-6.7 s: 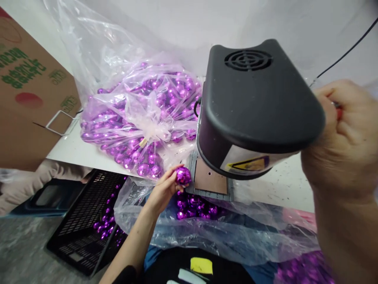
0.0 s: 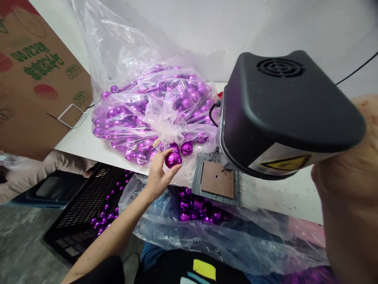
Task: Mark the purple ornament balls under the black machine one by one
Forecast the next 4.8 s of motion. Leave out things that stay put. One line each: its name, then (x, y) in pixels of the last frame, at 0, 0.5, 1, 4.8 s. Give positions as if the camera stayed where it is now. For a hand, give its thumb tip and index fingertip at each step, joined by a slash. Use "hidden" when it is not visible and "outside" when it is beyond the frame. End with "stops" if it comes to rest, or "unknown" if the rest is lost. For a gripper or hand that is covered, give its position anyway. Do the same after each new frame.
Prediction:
purple ornament ball: (174, 159) (201, 173) (208, 171) hidden
left hand: (180, 164)/(175, 151) (196, 167)/(202, 163) (213, 175)/(210, 162) (201, 212)/(206, 190)
right hand: (329, 106)/(313, 122) (348, 102)/(314, 120) (347, 103)/(317, 121) unknown

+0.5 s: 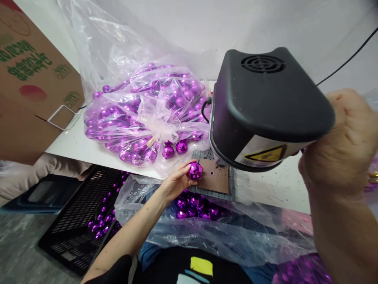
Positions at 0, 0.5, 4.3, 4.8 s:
purple ornament ball: (196, 170) (203, 168) hidden hidden
left hand: (190, 165)/(197, 161) (207, 172)/(204, 159) (197, 209)/(202, 187) (192, 153)/(186, 143)

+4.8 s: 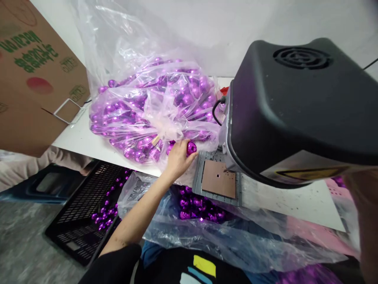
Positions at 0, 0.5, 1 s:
purple ornament ball: (191, 148) (211, 169) (218, 172)
left hand: (198, 153)/(192, 143) (213, 174)/(211, 162) (222, 180)/(221, 167)

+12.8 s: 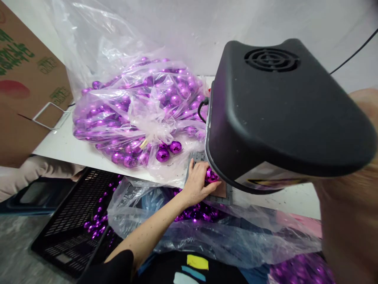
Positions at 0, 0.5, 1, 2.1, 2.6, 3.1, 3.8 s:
purple ornament ball: (175, 148) (175, 148) (175, 148) (175, 148) (175, 148) (185, 157) (199, 172)
left hand: (220, 182)/(218, 169) (220, 183)/(217, 171) (220, 183)/(218, 170) (219, 184)/(216, 169) (188, 219)/(199, 199) unknown

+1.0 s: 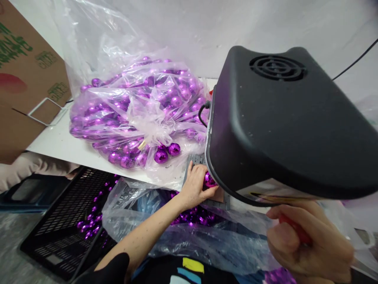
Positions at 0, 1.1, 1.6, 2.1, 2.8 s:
purple ornament ball: (174, 149) (174, 149) (174, 149) (183, 160) (197, 177)
left hand: (217, 187)/(216, 174) (217, 188)/(214, 172) (184, 223)/(196, 203) unknown

